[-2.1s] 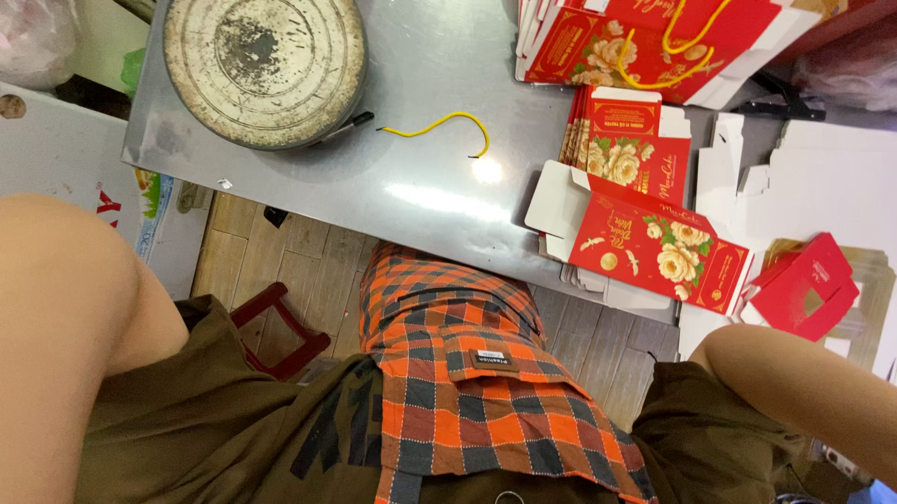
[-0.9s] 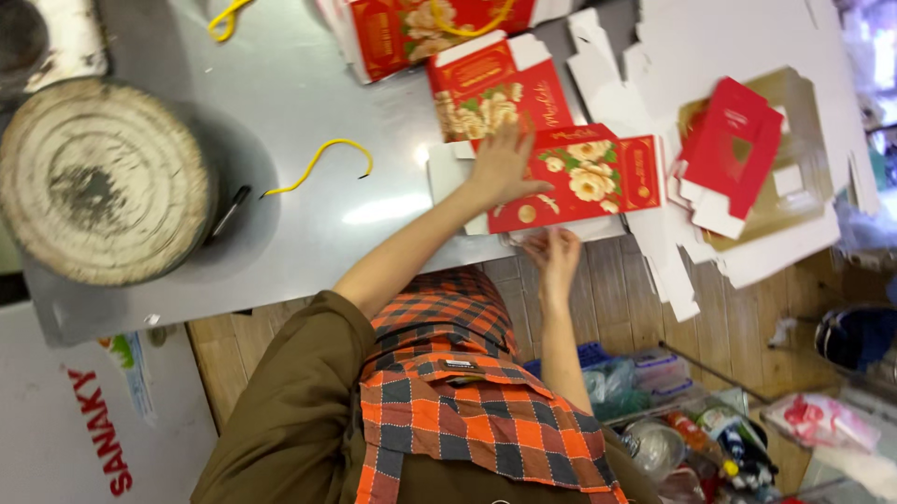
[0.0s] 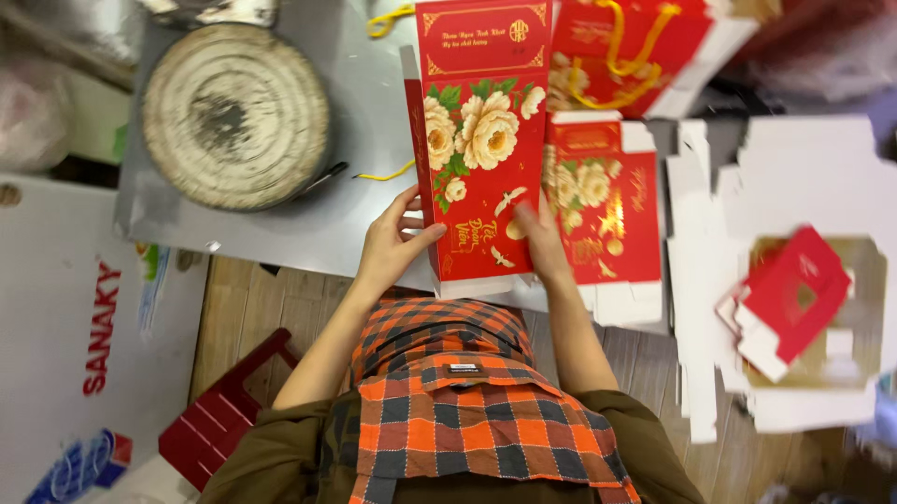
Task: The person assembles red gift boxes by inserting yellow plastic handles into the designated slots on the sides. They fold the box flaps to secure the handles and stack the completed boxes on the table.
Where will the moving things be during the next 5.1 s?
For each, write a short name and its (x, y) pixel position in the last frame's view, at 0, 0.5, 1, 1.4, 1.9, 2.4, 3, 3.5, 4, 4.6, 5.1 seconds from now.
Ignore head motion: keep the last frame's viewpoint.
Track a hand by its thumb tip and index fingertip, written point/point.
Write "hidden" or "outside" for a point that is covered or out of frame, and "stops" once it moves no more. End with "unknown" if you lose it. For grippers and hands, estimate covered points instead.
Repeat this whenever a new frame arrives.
red floral gift box: (481, 147) (344, 181) (405, 156) (451, 150) (471, 181) (468, 170) (447, 195) (248, 185) (324, 164) (394, 120) (424, 127)
yellow cord handle: (392, 175) (392, 175) (392, 175) (392, 175) (392, 175) (392, 175) (392, 175) (403, 175) (428, 201) (449, 218) (469, 234)
left hand: (441, 230)/(419, 186) (366, 212)/(351, 183) (376, 178)/(384, 162) (400, 187)/(346, 113) (370, 156)/(394, 189) (401, 226)/(412, 178) (394, 271)/(404, 230) (229, 254)/(219, 220) (313, 224)/(306, 189) (378, 253)/(384, 204) (413, 221)/(398, 191)
right hand: (520, 206)/(514, 180) (378, 272)/(361, 224) (443, 232)/(477, 139) (474, 208)/(477, 173) (518, 181)/(462, 144) (455, 192)/(438, 125) (425, 248)/(393, 174) (434, 195)/(426, 186) (422, 203)/(423, 195) (417, 176)/(449, 177) (415, 208)/(438, 193)

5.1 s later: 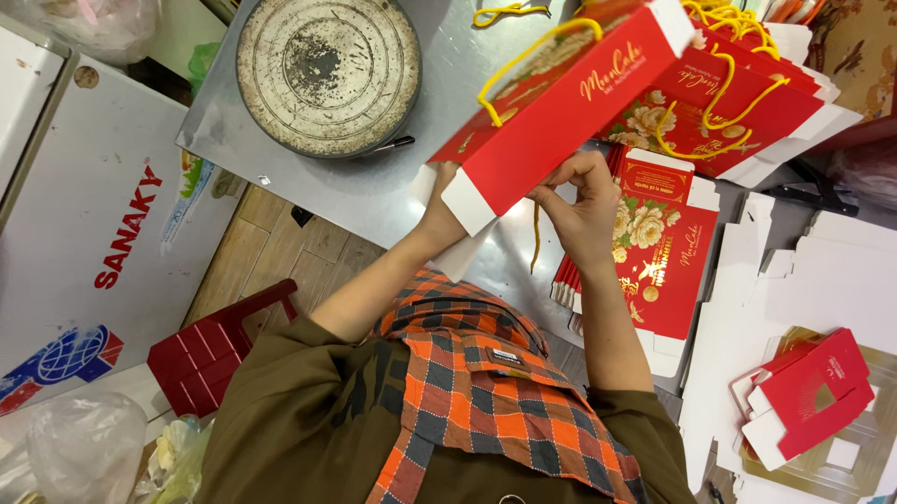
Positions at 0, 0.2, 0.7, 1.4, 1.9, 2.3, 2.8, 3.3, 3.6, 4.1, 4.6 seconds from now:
red floral gift box: (561, 112) (581, 119) (570, 111) (530, 124) (514, 91) (484, 156) (461, 182) (454, 231) (468, 204) (457, 207) (453, 218)
yellow cord handle: (537, 231) (539, 225) (543, 212) (560, 189) (571, 175) (570, 207) (499, 202) (491, 219) (491, 197) (454, 224) (459, 236)
left hand: (509, 199)/(503, 166) (517, 191)/(509, 143) (521, 204)/(517, 167) (523, 229)/(524, 217) (424, 133)/(453, 126) (396, 164)/(426, 163) (367, 175)/(389, 175) (415, 187)/(404, 171) (517, 202)/(521, 185) (500, 187)/(498, 184) (507, 191)/(505, 187)
right hand: (527, 186)/(557, 179) (529, 191)/(564, 183) (557, 190)/(581, 186) (564, 203)/(585, 202) (643, 203)/(652, 191) (715, 257)/(715, 251) (596, 199)/(595, 190) (553, 213)/(554, 201) (529, 206)/(541, 195) (530, 209)/(526, 206) (518, 208)/(512, 201)

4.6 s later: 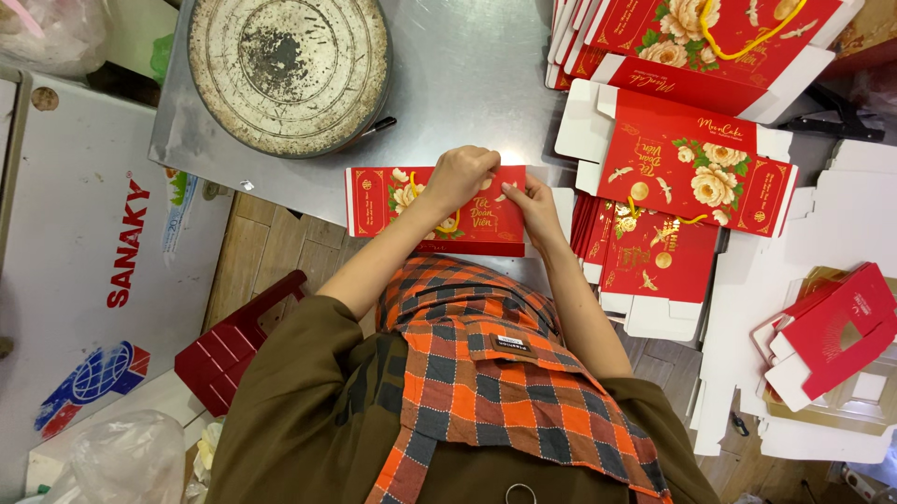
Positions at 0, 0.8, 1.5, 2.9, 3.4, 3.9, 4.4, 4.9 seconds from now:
red floral gift box: (442, 207) (447, 224) (451, 228) (489, 145) (504, 174) (510, 188) (524, 189) (455, 180)
yellow cord handle: (448, 227) (450, 246) (423, 218) (457, 133) (500, 192) (502, 206) (516, 202) (424, 188)
left hand: (493, 170)/(490, 167) (493, 194)/(491, 188) (498, 184)/(493, 183) (568, 140)/(563, 131) (573, 139)/(565, 134) (573, 147)/(564, 142) (558, 152)/(550, 133) (441, 123)/(436, 113)
right hand: (507, 185)/(501, 179) (506, 201)/(499, 201) (524, 202)/(505, 205) (583, 155)/(560, 145) (584, 153)/(571, 149) (584, 165)/(576, 157) (599, 159)/(597, 145) (669, 223)/(649, 234)

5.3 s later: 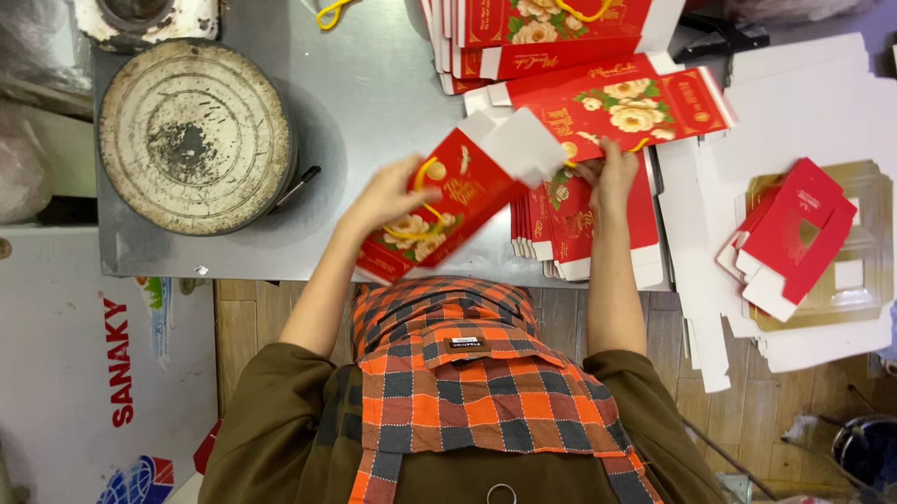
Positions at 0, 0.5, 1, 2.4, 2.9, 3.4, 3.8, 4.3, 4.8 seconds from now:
red floral gift box: (446, 199) (404, 112) (479, 98) outside outside outside outside outside (551, 19)
yellow cord handle: (432, 221) (378, 155) (493, 159) outside outside outside outside outside (558, 9)
red floral gift box: (617, 109) (730, 98) (575, 6) hidden hidden hidden hidden hidden hidden
stack of flat red boxes: (582, 210) (582, 210) (582, 210) (582, 210) (588, 149) (603, 158) (587, 144) (578, 154) (554, 175)
red floral gift box: (596, 213) (596, 213) (596, 213) (596, 213) (593, 159) (614, 169) (589, 149) (581, 157) (558, 182)
pile of red boxes with yellow handles: (547, 35) (547, 35) (547, 35) (547, 35) (554, 10) outside outside outside (539, 4)
left hand: (433, 194)/(431, 169) (349, 183)/(348, 159) (490, 205)/(465, 155) outside unknown
right hand: (605, 140)/(599, 143) (711, 157)/(728, 152) (544, 178)/(505, 168) (579, 141)/(590, 131) (589, 150)/(606, 146) (610, 161)/(623, 156) (611, 127)/(619, 131) (616, 141)/(620, 141) (588, 172)/(582, 173)

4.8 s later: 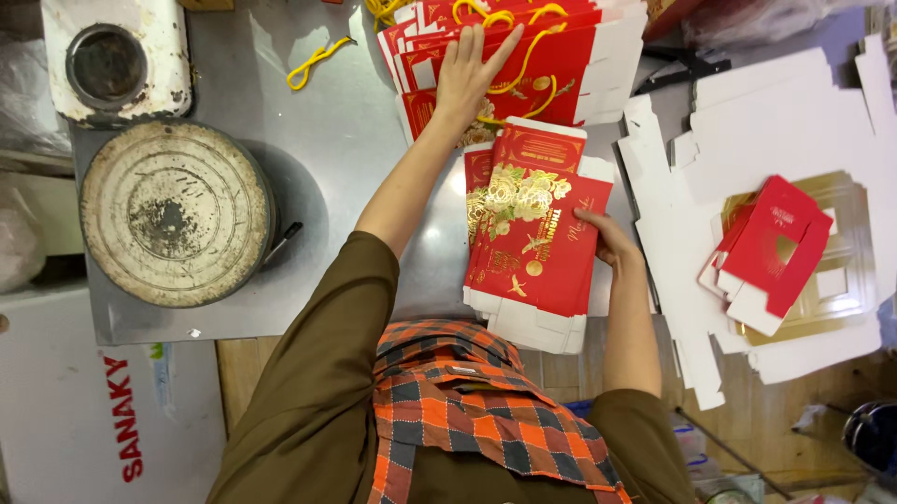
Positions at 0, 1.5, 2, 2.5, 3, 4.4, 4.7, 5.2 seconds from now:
red floral gift box: (519, 73) (527, 94) stops
yellow cord handle: (524, 64) (515, 111) stops
stack of flat red boxes: (535, 231) (521, 176) (534, 175) (533, 170) (535, 198) stops
red floral gift box: (541, 235) (530, 168) (541, 167) (527, 167) (527, 186) stops
yellow cord handle: hidden hidden hidden hidden hidden (410, 211) (490, 255) (502, 294)
left hand: (465, 74)/(515, 26) (499, 252)/(524, 202) (498, 239)/(514, 207) (492, 234)/(501, 210) (375, 218)/(356, 193) (393, 226)/(386, 210) (464, 284)/(440, 234) (444, 299)/(449, 288)
right hand: (574, 209)/(569, 207) (549, 221)/(539, 235) (555, 228)/(555, 233) (521, 229)/(515, 234) outside (431, 209)/(433, 215) (490, 259)/(490, 267) (560, 294)/(558, 298)

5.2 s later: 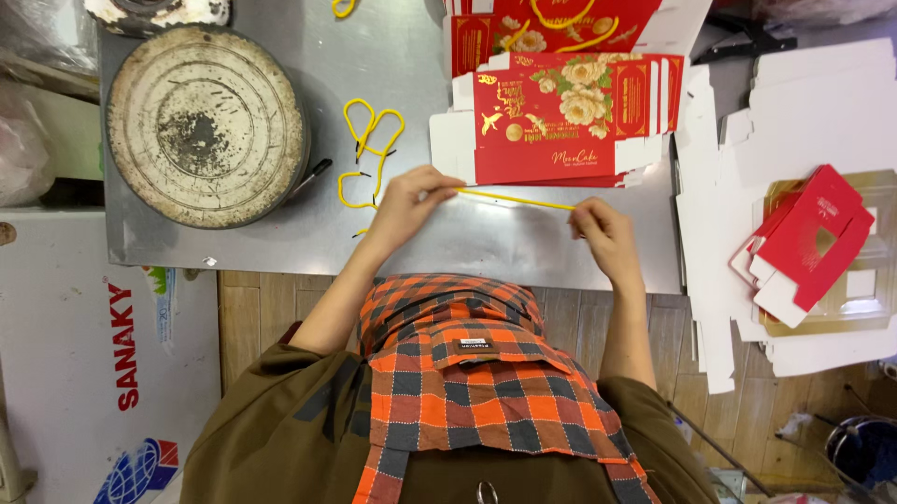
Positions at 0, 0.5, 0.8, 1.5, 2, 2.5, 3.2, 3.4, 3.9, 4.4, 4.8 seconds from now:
red floral gift box: (549, 122) (549, 122) (554, 123) (572, 81) (613, 76) (606, 83) (620, 96) (608, 72) (636, 81) (581, 82) (543, 59)
yellow cord handle: (516, 200) (490, 224) (532, 213) (543, 208) hidden hidden hidden hidden hidden hidden hidden
left hand: (456, 194)/(462, 184) (502, 207)/(491, 181) (481, 124)/(474, 126) (497, 149)/(507, 135) (503, 161)/(508, 158) (521, 205)/(530, 161) (527, 192)/(528, 163) (528, 193)/(526, 157) (541, 207)/(539, 167) (515, 210)/(510, 179) (478, 162)/(488, 150)
right hand: (576, 209)/(572, 217) (508, 203)/(502, 202) (539, 159)/(534, 149) (583, 168)/(574, 158) (572, 136)/(566, 122) (596, 132)/(571, 97) (603, 134)/(599, 93) (598, 125)/(604, 85) (617, 131)/(610, 105) (608, 119)/(597, 95) (585, 121)/(554, 98)

